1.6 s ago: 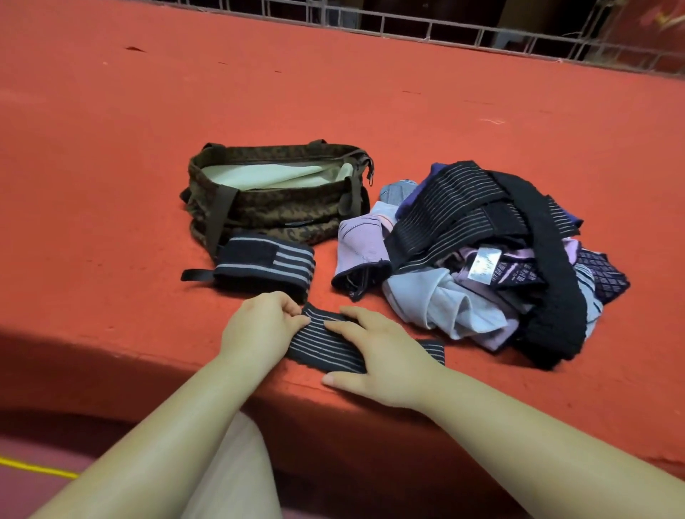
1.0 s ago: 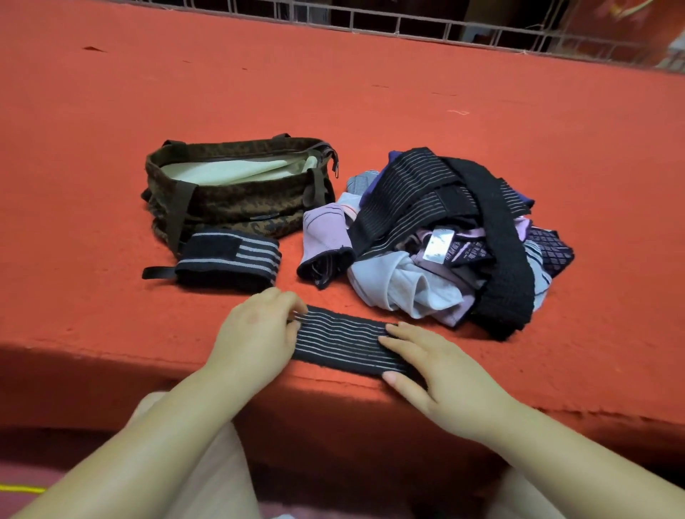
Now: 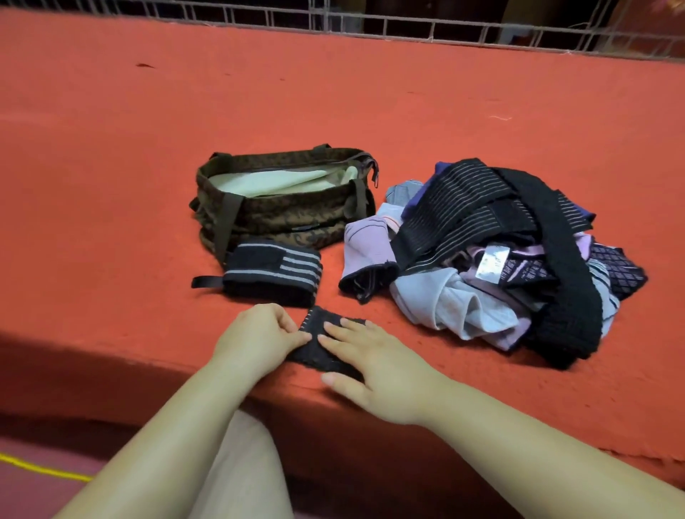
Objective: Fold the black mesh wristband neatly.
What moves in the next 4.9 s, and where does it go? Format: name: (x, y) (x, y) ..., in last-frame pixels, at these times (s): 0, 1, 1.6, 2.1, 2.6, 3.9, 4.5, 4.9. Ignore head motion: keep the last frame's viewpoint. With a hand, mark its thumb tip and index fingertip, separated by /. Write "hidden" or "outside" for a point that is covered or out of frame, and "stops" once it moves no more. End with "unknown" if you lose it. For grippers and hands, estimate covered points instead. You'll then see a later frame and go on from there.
black mesh wristband with thin stripes: (326, 342) (315, 329) (259, 325) (256, 325) hidden hidden (255, 324) (255, 324)
black mesh wristband with thin stripes: (455, 197) (455, 197) (455, 197) (455, 197) (455, 197) (464, 127) (534, 131) (484, 307)
left hand: (309, 331)/(296, 333) (303, 319)/(288, 331) (243, 310)/(226, 316) (229, 335)/(226, 329) (419, 227)/(421, 205) (430, 155)/(424, 161) unknown
right hand: (319, 375)/(314, 329) (333, 335)/(340, 320) (279, 314)/(301, 310) (273, 349)/(272, 321) (468, 204)/(461, 186) (502, 32)/(512, 38) (624, 8)/(637, 32) (484, 243)/(502, 258)

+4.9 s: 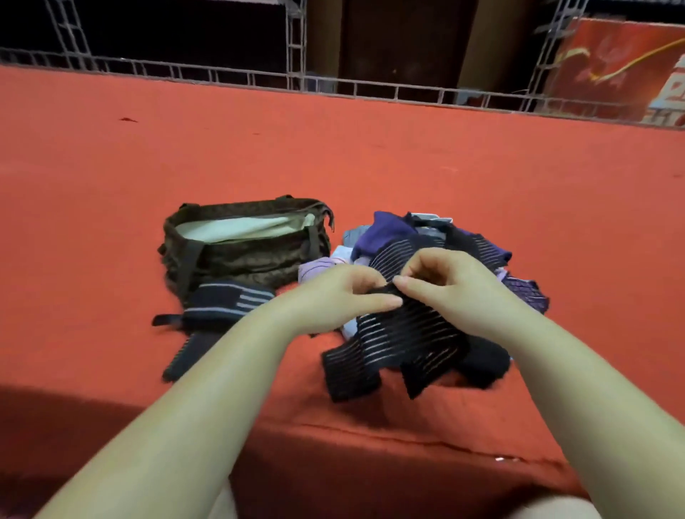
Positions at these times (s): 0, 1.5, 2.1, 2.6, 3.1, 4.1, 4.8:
black mesh wristband with thin stripes: (396, 332) (381, 359) (421, 376) (417, 414) (423, 417) (324, 380) (332, 393)
left hand: (404, 301)/(388, 309) (383, 287)/(381, 304) (286, 324)/(275, 343) (353, 402)/(353, 384) (426, 430)/(416, 411) (301, 361)/(307, 369) (282, 393)/(279, 377)
right hand: (391, 279)/(403, 291) (387, 304)/(389, 308) (472, 395)/(485, 395) (463, 407)/(486, 397) (556, 427)/(578, 423) (306, 421)/(304, 343) (294, 424)/(298, 363)

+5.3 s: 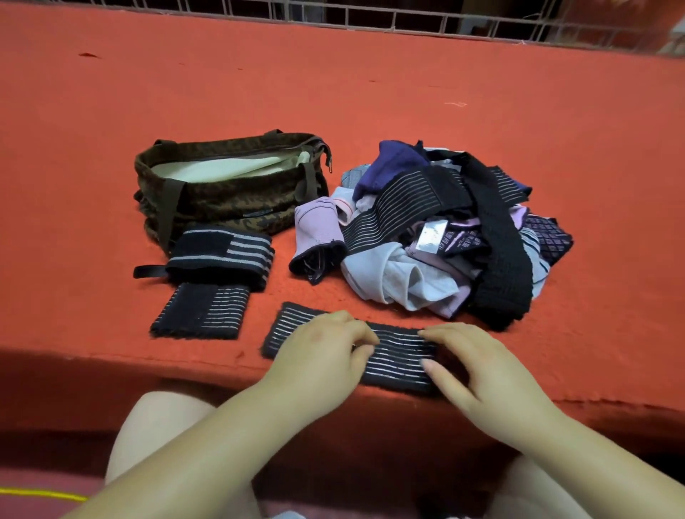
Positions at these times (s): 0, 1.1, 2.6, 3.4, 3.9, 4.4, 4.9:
black mesh wristband with thin stripes: (364, 348) (297, 334) (208, 297) (188, 310) (186, 304) (183, 297) (183, 297)
left hand: (373, 334)/(378, 330) (285, 322)/(272, 324) (186, 282)/(192, 291) (171, 317)/(178, 292) (248, 269)/(251, 262) (416, 193)/(415, 167) (455, 200)/(451, 187)
right hand: (422, 362)/(416, 341) (301, 341)/(300, 306) (229, 296)/(250, 297) (205, 334)/(224, 312) (286, 278)/(285, 257) (453, 185)/(463, 164) (447, 157)/(468, 172)

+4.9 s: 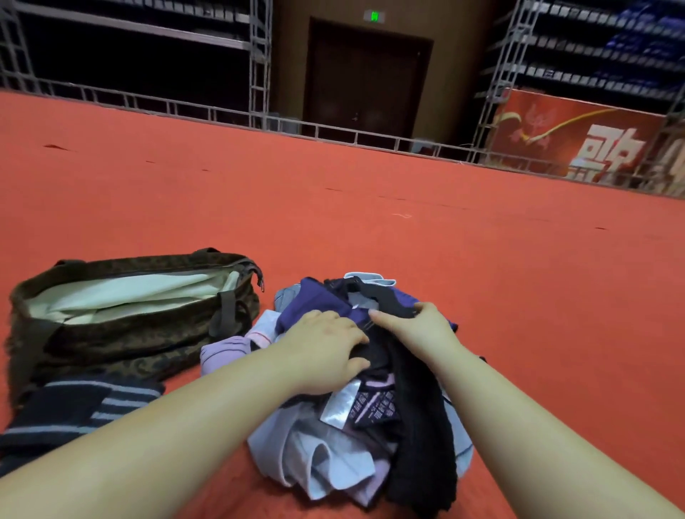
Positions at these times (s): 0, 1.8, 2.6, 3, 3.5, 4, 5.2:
black mesh wristband with thin stripes: (415, 391) outside outside outside outside outside outside
left hand: (371, 353)/(372, 333) (259, 516)/(281, 439) outside/(240, 517) (334, 474)/(316, 488) (309, 476)/(295, 485) (218, 403)/(202, 430) outside
right hand: (361, 307)/(393, 310) (330, 506)/(340, 515) (353, 511)/(348, 512) (296, 516)/(329, 501) (328, 444)/(330, 458) outside outside

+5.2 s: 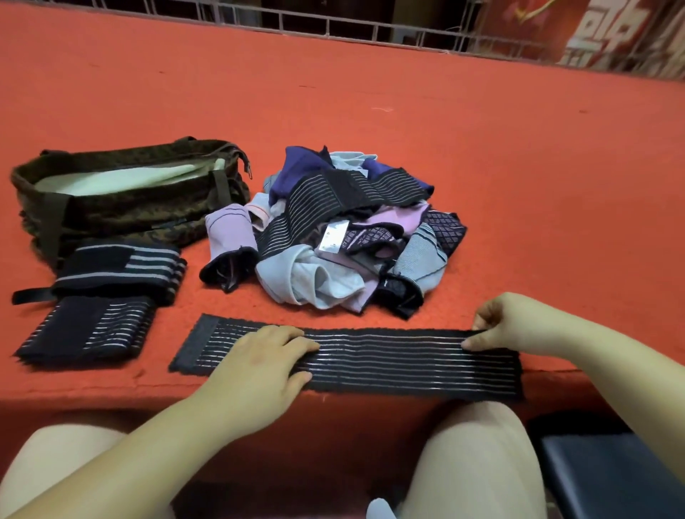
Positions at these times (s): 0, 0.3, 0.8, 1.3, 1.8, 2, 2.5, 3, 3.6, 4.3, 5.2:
black mesh wristband with thin stripes: (348, 358) (305, 354) (251, 337) (255, 346) (270, 352) (269, 351) (246, 344) (219, 343) (229, 346) (194, 326) (103, 329)
left hand: (315, 375)/(319, 355) (367, 350)/(359, 337) (212, 333)/(225, 332) (190, 327)/(184, 321) (198, 366)/(197, 342) (289, 349)/(293, 341) (284, 330)/(281, 339) (186, 331)/(177, 323) (190, 347)/(188, 336) (157, 309)/(156, 304) (60, 324)/(59, 320)
right hand: (460, 348)/(481, 342) (344, 316)/(352, 313) (242, 380)/(236, 299) (214, 382)/(223, 310) (286, 377)/(292, 353) (333, 364)/(342, 331) (304, 361)/(281, 322) (207, 366)/(198, 335) (246, 343)/(254, 287) (211, 321)/(218, 319) (98, 338)/(118, 326)

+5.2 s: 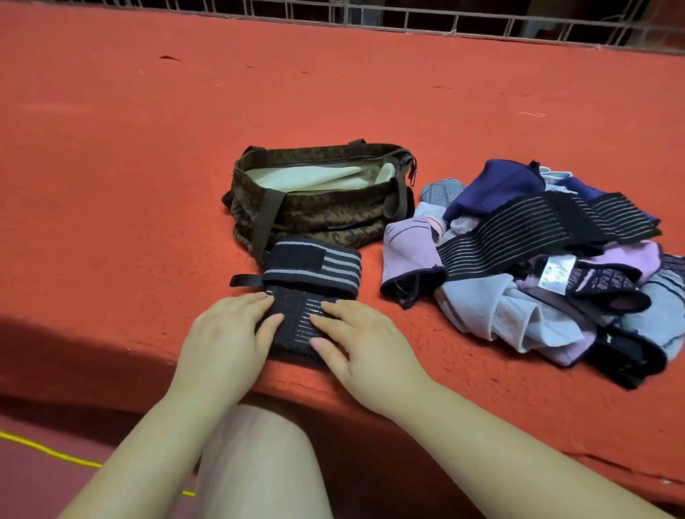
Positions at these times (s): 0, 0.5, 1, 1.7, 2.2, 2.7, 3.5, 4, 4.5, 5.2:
black mesh wristband with thin stripes: (559, 220) (559, 220) (536, 223) (570, 216) (669, 144) (596, 225) (594, 285) (571, 291) (527, 286) (514, 322)
dark purple knit sleeve: (586, 190) (586, 190) (586, 190) (586, 190) (674, 216) (673, 211) (670, 202) (672, 215) outside outside
left hand: (277, 317)/(266, 308) (363, 290)/(360, 277) (533, 219)/(524, 187) (513, 208)/(500, 212) (613, 131)/(575, 130) (660, 170)/(661, 169) (649, 240)/(608, 217) (611, 225)/(603, 224) (559, 215)/(549, 220) (506, 306)/(522, 314)
right hand: (313, 339)/(315, 326) (405, 304)/(393, 277) (559, 199)/(553, 167) (655, 181)/(684, 181) outside (647, 158)/(648, 188) (673, 255)/(658, 208) (646, 250)/(595, 226) (638, 236)/(614, 205) (572, 314)/(537, 286)

